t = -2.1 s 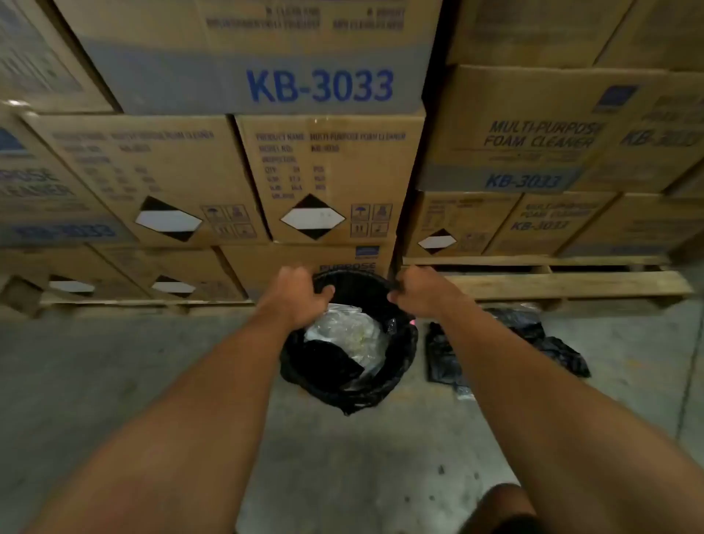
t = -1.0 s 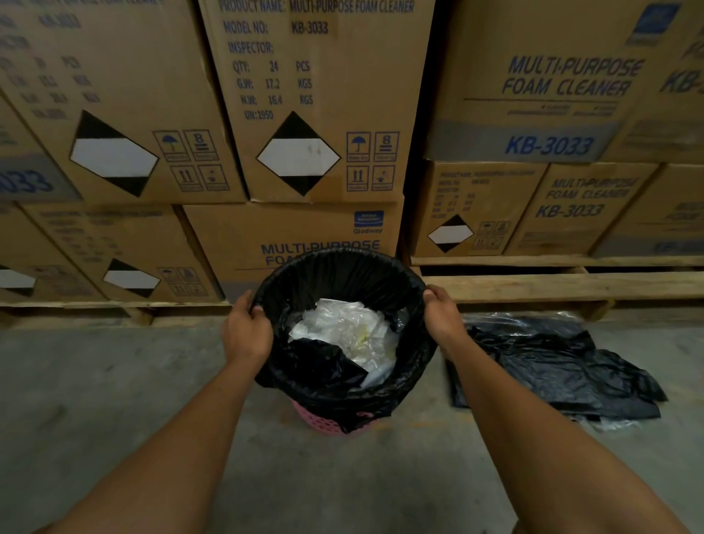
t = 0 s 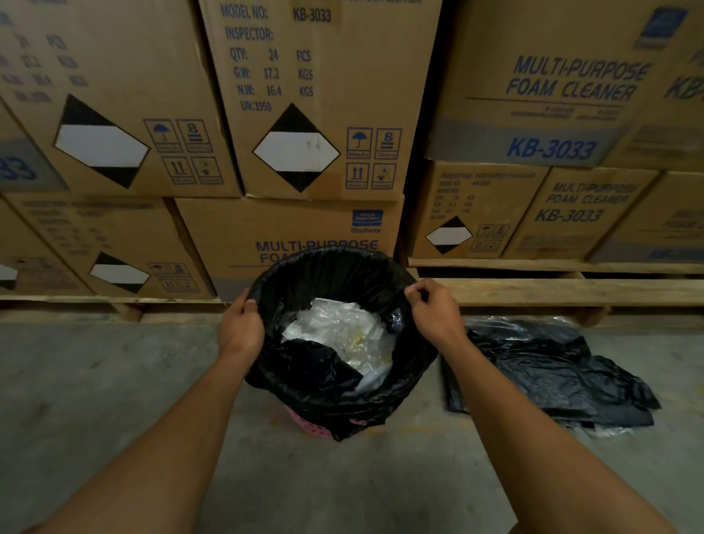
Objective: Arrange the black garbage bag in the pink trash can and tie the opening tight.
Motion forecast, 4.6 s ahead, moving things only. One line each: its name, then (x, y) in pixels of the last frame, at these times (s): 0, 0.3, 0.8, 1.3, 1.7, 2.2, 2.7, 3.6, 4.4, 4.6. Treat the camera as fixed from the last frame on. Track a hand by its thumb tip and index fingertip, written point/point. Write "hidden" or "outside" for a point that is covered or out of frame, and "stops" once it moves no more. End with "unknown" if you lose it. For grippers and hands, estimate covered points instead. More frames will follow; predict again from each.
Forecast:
left hand: (248, 299)/(251, 289) (251, 298)/(246, 288) (254, 296)/(239, 291) (258, 296)/(256, 299) (260, 301)/(262, 291) (249, 297)/(245, 287) (250, 298)/(248, 286) (246, 299)/(237, 300) (263, 278)/(256, 293) (259, 267)/(255, 277)
right hand: (411, 287)/(408, 293) (416, 294)/(426, 282) (425, 291)/(426, 292) (428, 292)/(421, 296) (412, 289)/(406, 295) (425, 292)/(420, 300) (423, 298)/(418, 280) (462, 300)/(449, 285) (444, 266)/(446, 286) (439, 255)/(442, 278)

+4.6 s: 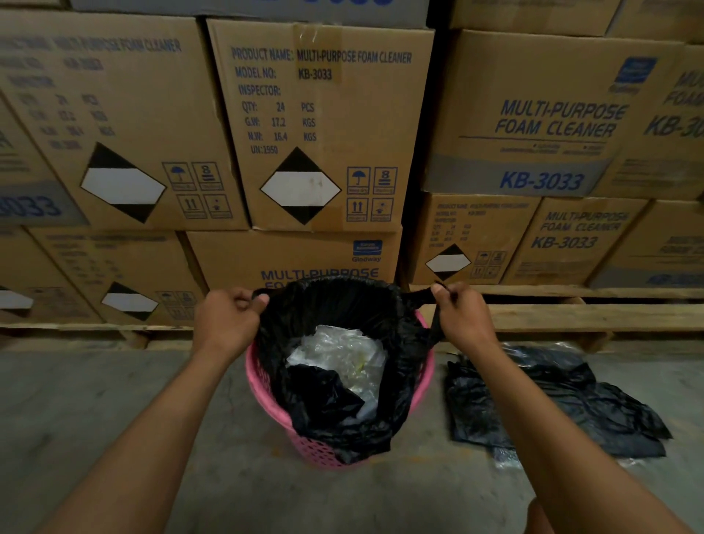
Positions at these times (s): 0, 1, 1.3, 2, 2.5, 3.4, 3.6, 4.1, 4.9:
left hand: (264, 296)/(260, 306) (311, 269)/(310, 240) (332, 269)/(321, 255) (336, 269)/(338, 256) (353, 289)/(353, 287) (342, 291)/(348, 285) (319, 301)/(323, 293) (305, 311)/(297, 323) (326, 314)/(314, 332)
right hand: (436, 283)/(439, 306) (387, 266)/(387, 229) (374, 272)/(381, 245) (343, 297)/(336, 289) (362, 291)/(354, 286) (356, 285)/(349, 277) (370, 291)/(364, 297) (385, 298)/(381, 308) (373, 327)/(374, 332)

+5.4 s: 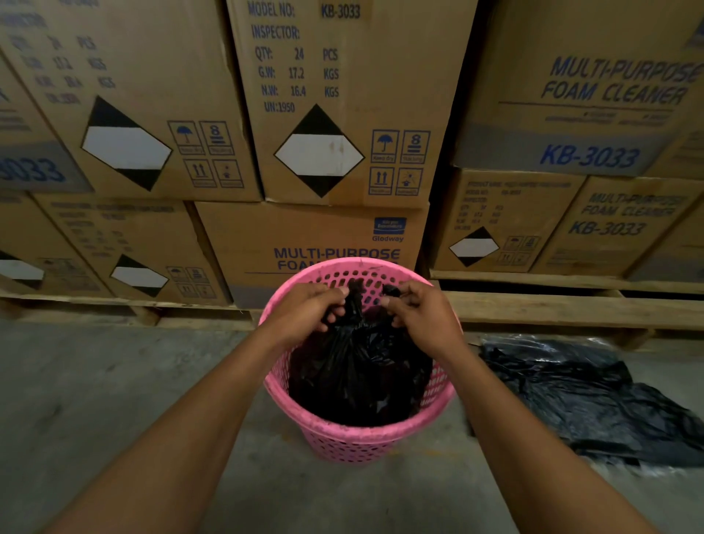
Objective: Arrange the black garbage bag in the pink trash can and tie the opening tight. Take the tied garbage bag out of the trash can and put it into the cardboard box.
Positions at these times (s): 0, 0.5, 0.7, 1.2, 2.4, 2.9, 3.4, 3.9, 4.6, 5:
filled black garbage bag: (359, 367) (359, 366) (360, 366) (358, 367) (359, 367) (353, 368) (350, 368) (346, 355) hidden hidden
left hand: (346, 291)/(346, 305) (349, 294)/(351, 284) (359, 301)/(364, 290) (361, 307)/(364, 299) (334, 307)/(337, 306) (334, 296)/(333, 287) (274, 325)/(254, 292) (274, 322)/(268, 297) (173, 145)/(152, 167) unknown
right hand: (382, 298)/(387, 297) (373, 293)/(383, 293) (364, 302)/(361, 297) (376, 304)/(371, 299) (386, 310)/(385, 306) (350, 302)/(356, 292) (349, 296)/(351, 285) (361, 280)/(353, 266) outside unknown

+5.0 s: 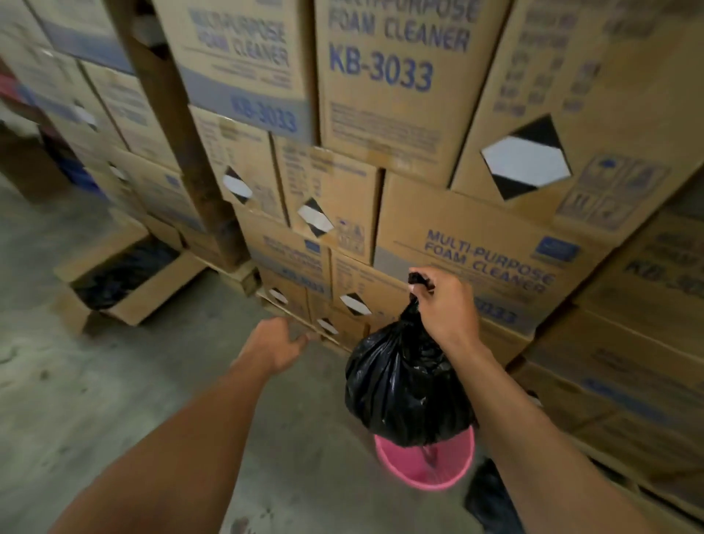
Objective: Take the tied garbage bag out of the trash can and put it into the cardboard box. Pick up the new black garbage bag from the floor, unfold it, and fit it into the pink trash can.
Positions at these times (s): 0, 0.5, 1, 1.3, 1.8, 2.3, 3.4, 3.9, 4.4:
filled black garbage bag: (409, 380) (182, 285) (67, 223) (48, 195) (30, 170) (60, 188) (72, 200) (29, 160) hidden
left hand: (310, 332)/(290, 323) (126, 271)/(106, 270) (16, 218)/outside outside (14, 200)/(10, 200) (56, 224)/(51, 222) (76, 226)/(75, 221) (68, 163)/(87, 158) (75, 141)/(113, 138)
right hand: (413, 281)/(410, 268) (218, 196)/(220, 185) (85, 152)/(88, 145) (59, 146)/(62, 141) (64, 151)/(68, 149) (92, 177)/(99, 177) (107, 201)/(111, 194) (87, 161)/(105, 161) (81, 163)/(105, 176)

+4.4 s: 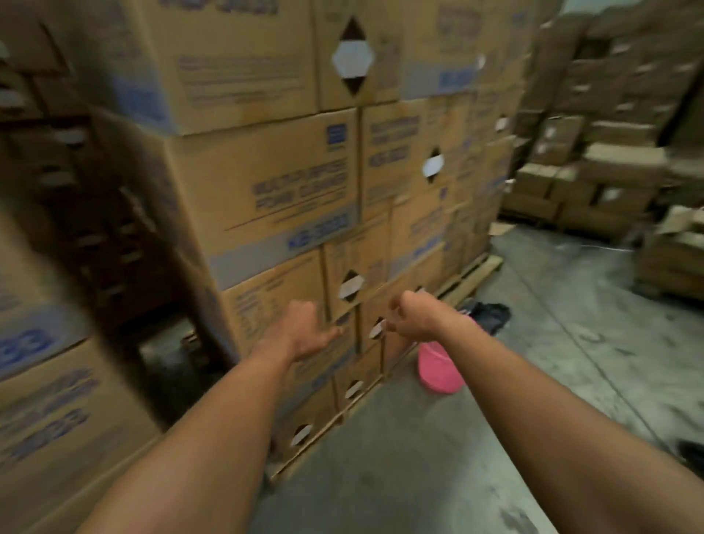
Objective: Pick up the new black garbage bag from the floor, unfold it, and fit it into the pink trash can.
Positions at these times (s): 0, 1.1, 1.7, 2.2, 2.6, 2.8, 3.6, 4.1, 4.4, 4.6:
empty black garbage bag: (488, 317) (488, 317) (488, 317) (488, 317) (488, 317) (488, 317) (489, 319) (488, 308) (487, 295) (487, 288)
left hand: (345, 329)/(326, 317) (564, 217)/(539, 222) (548, 218)/(532, 220) (517, 235)/(506, 238) (493, 286)/(481, 287) (482, 306)/(473, 306) (474, 319)/(470, 319) (471, 307)/(471, 303) (469, 295)/(467, 291) (467, 285)/(465, 282)
right hand: (383, 324)/(394, 316) (578, 218)/(584, 216) (562, 211)/(561, 212) (529, 230)/(526, 232) (498, 282)/(493, 282) (489, 303)/(483, 301) (486, 312)/(484, 311) (485, 301)/(480, 299) (484, 287)/(478, 283) (482, 274)/(479, 272)

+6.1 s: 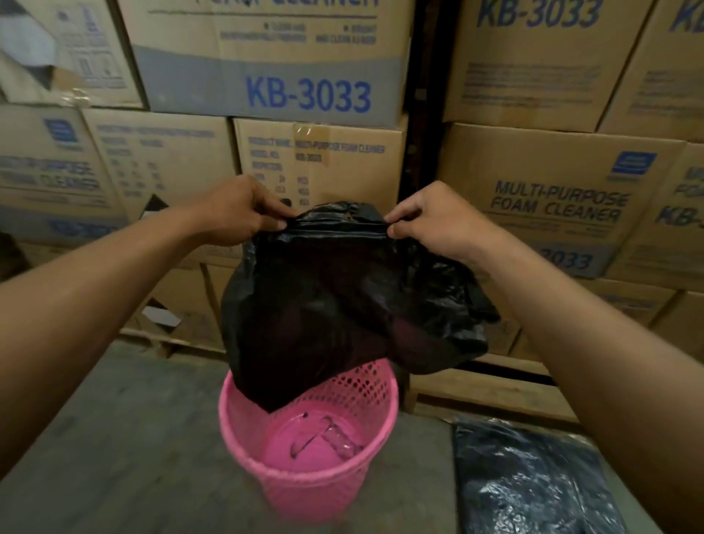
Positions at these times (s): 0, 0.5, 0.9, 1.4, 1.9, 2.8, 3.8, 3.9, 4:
empty black garbage bag: (347, 299) (288, 300) (272, 293) (286, 342) (289, 335) (316, 355) (304, 377) stops
left hand: (281, 225)/(296, 213) (224, 231)/(241, 219) (221, 215)/(237, 203) (258, 285)/(275, 272) (259, 275)/(275, 268) (283, 334)/(296, 316) (281, 350)/(280, 355) (280, 345)/(276, 353) (278, 341)/(272, 350)
right hand: (388, 229)/(382, 223) (322, 226)/(318, 218) (331, 226)/(327, 218) (345, 294)/(342, 289) (347, 286)/(343, 279) (353, 316)/(336, 309) (344, 375)/(339, 349) (339, 383)/(335, 346) (340, 381)/(335, 342)

